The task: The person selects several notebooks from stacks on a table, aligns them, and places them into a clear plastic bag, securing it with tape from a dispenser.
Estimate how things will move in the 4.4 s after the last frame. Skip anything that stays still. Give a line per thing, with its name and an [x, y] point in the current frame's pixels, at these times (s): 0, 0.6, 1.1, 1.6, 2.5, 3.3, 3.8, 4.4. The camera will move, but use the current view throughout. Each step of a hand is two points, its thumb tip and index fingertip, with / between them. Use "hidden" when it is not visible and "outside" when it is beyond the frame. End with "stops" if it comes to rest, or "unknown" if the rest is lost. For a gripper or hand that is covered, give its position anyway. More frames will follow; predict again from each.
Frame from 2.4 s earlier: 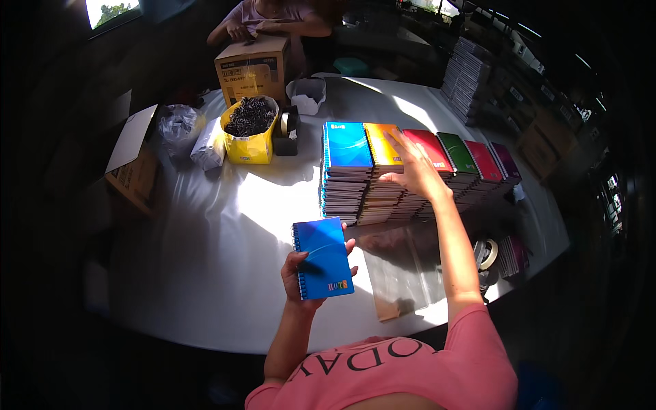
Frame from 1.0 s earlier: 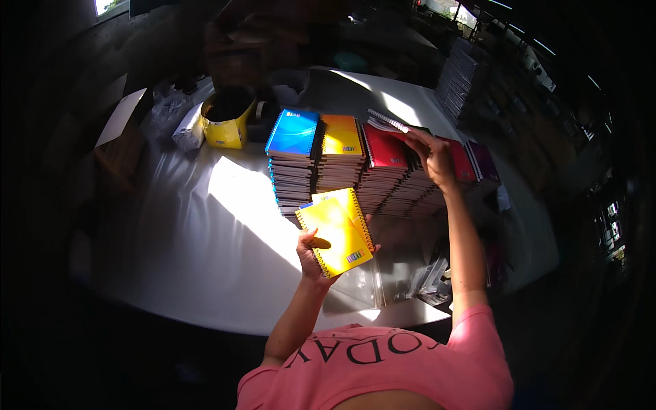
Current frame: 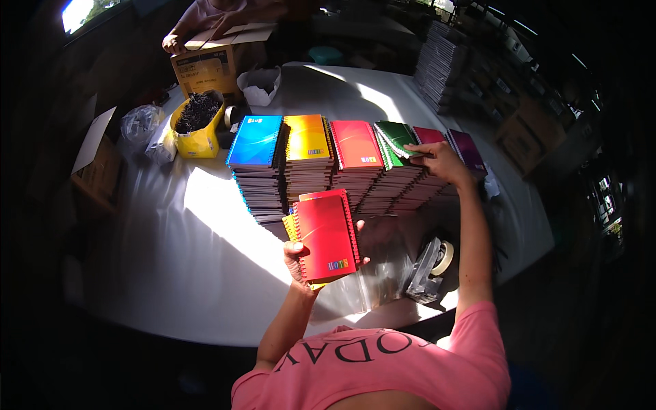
bundle of spiral notebooks with blue cover: [324, 239] [338, 245] [339, 247] [337, 239] [338, 239] [337, 238] [329, 247] [339, 256]
yellow spiral notebooks: [290, 228] [312, 228] [313, 234] [302, 231] [304, 229] [306, 230] hidden hidden
red spiral notebooks: [326, 236] [336, 245] [343, 251] hidden hidden hidden hidden hidden
green spiral notebooks: [400, 139] [350, 216] [354, 202] [340, 237] [340, 237] [342, 191] [334, 196] [341, 214]
pink spiral notebooks: [430, 138] [430, 138] [430, 138] [440, 155] [439, 156] [348, 238] [332, 251] [322, 244]
purple spiral notebooks: [466, 150] [466, 150] [466, 150] [466, 150] [466, 150] [466, 150] [466, 150] [353, 255]
left hand: [302, 247]/[334, 203] [316, 243]/[351, 219] [299, 254]/[341, 212] [312, 254]/[345, 212] [318, 250]/[346, 218] [302, 255]/[340, 218] [294, 250]/[332, 217] [294, 260]/[343, 229]
right hand: [417, 163]/[405, 146] [382, 241]/[375, 217] [373, 233]/[371, 212] [443, 193]/[442, 153] [450, 176]/[446, 154] [366, 257]/[358, 228] [439, 196]/[456, 136] [389, 239]/[377, 236]

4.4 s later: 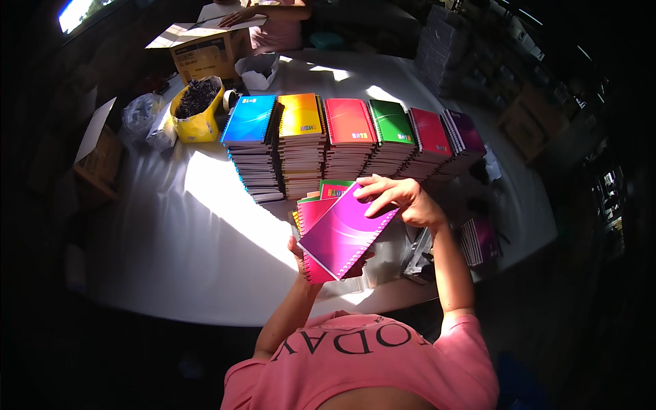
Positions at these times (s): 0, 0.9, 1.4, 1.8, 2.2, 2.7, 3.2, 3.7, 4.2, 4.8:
bundle of spiral notebooks with blue cover: [333, 232] [355, 254] [353, 257] [352, 256] [362, 244] [359, 241] [346, 243] stops
clear plastic wrapper: [370, 250] [370, 250] [370, 250] [370, 250] [370, 250] [370, 250] [370, 250] [370, 250] [346, 239] [356, 232]
left hand: [287, 235]/[338, 205] [360, 280]/[332, 232] [364, 279]/[324, 235] [369, 269]/[337, 239] [335, 270]/[309, 255] [326, 264]/[309, 234] [329, 272]/[313, 225] [370, 272]/[338, 214] [327, 211]/[319, 199] [343, 262]/[341, 239]
right hand: [384, 215]/[370, 211] [360, 283]/[370, 229] [355, 281]/[359, 233] [349, 274]/[357, 240] [357, 248]/[358, 239] [356, 244]/[356, 239] [341, 245]/[345, 242] [350, 233]/[364, 219] [346, 238]/[361, 222] [379, 236]/[399, 227]

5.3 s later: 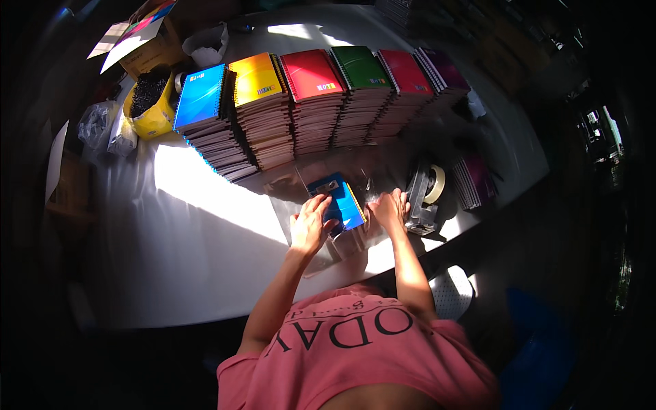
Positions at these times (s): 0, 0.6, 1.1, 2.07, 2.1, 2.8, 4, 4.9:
bundle of spiral notebooks with blue cover: [336, 204] [336, 205] [340, 208] [341, 210] [342, 210] [341, 209] [341, 212] [324, 215]
clear plastic wrapper: [336, 210] [328, 218] [320, 210] [325, 196] [326, 197] [329, 200] [324, 213] [319, 219]
left hand: [335, 223]/[329, 198] [337, 216]/[342, 191] [345, 229]/[324, 195] [360, 228]/[333, 197] [360, 228]/[331, 196] [335, 217]/[326, 191] [338, 217]/[332, 188] [341, 254]/[300, 208]
right hand: [370, 206]/[382, 200] [358, 210]/[344, 191] [346, 209]/[323, 189] [339, 211]/[333, 200] [339, 211]/[331, 199] [419, 206]/[437, 199] [332, 208]/[349, 173] [322, 238]/[340, 188]

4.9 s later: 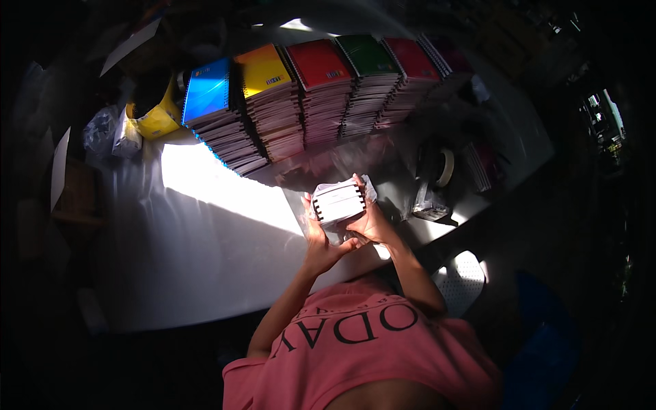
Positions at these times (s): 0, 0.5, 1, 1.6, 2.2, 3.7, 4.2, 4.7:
left hand: [357, 241]/[314, 198] [321, 231]/[333, 206] [324, 225]/[342, 207] [323, 211]/[332, 185] [330, 189]/[340, 157] [307, 251]/[343, 219] [317, 233]/[343, 213] [340, 226]/[327, 201]
right hand: [337, 226]/[353, 176] [353, 233]/[369, 193] [353, 235]/[359, 198] [361, 224]/[345, 210] [357, 223]/[343, 210] [386, 214]/[387, 176] [366, 206]/[355, 156] [347, 216]/[344, 205]

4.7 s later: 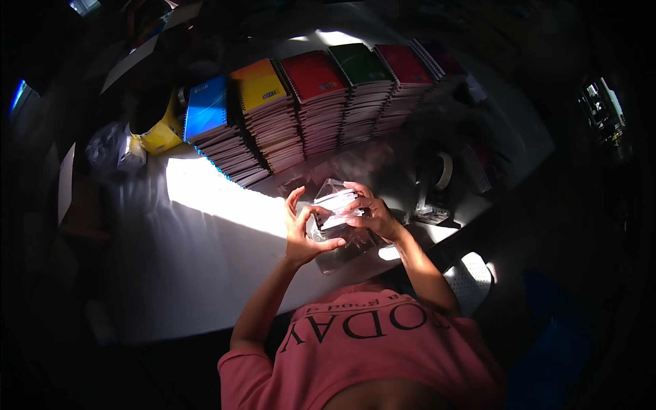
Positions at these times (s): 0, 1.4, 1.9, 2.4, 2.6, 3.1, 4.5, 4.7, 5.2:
clear plastic wrapper: [337, 208] [336, 205] [342, 214] [342, 212] [343, 212] [341, 212] [347, 218] [343, 221] [338, 214]
left hand: [340, 234]/[327, 210] [332, 209]/[327, 184] [336, 225]/[341, 213] [337, 225]/[343, 213] [337, 227]/[343, 214] [339, 226]/[331, 202] [343, 244]/[319, 201] [345, 247]/[346, 229] [340, 260]/[323, 229]
right hand: [348, 223]/[345, 213] [342, 201]/[341, 197] [432, 207]/[435, 200] [458, 212]/[450, 205] [440, 243]/[441, 244] [353, 208]/[342, 218] [352, 241]/[358, 187] [367, 234]/[366, 228] [360, 244]/[353, 215]

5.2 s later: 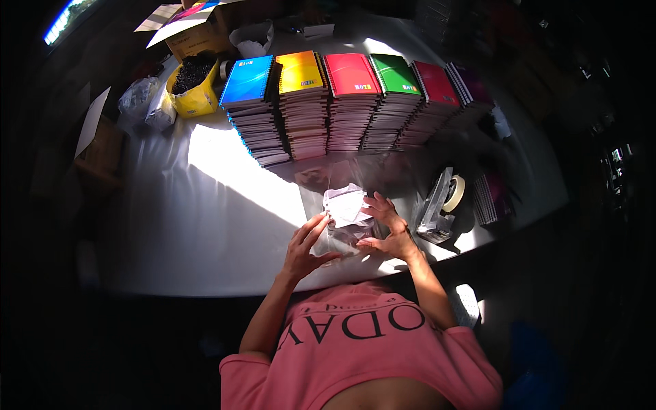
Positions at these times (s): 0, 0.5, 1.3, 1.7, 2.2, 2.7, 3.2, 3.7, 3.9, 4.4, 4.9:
left hand: [338, 255]/[328, 221] [336, 240]/[355, 210] [327, 247]/[355, 216] [317, 251]/[355, 220] [310, 245]/[357, 223] [339, 249]/[356, 219] [367, 230]/[340, 205] [348, 206]/[323, 179] [352, 216]/[316, 176] [353, 213]/[315, 175] [347, 200]/[341, 204]
right hand: [360, 244]/[360, 214] [368, 246]/[343, 229] [456, 218]/[458, 217] [453, 234]/[444, 236] [365, 199]/[371, 148] [371, 232]/[359, 208] [360, 226]/[361, 212] [356, 213]/[362, 163] [357, 206]/[357, 169] [345, 184]/[342, 166] [352, 203]/[353, 197]

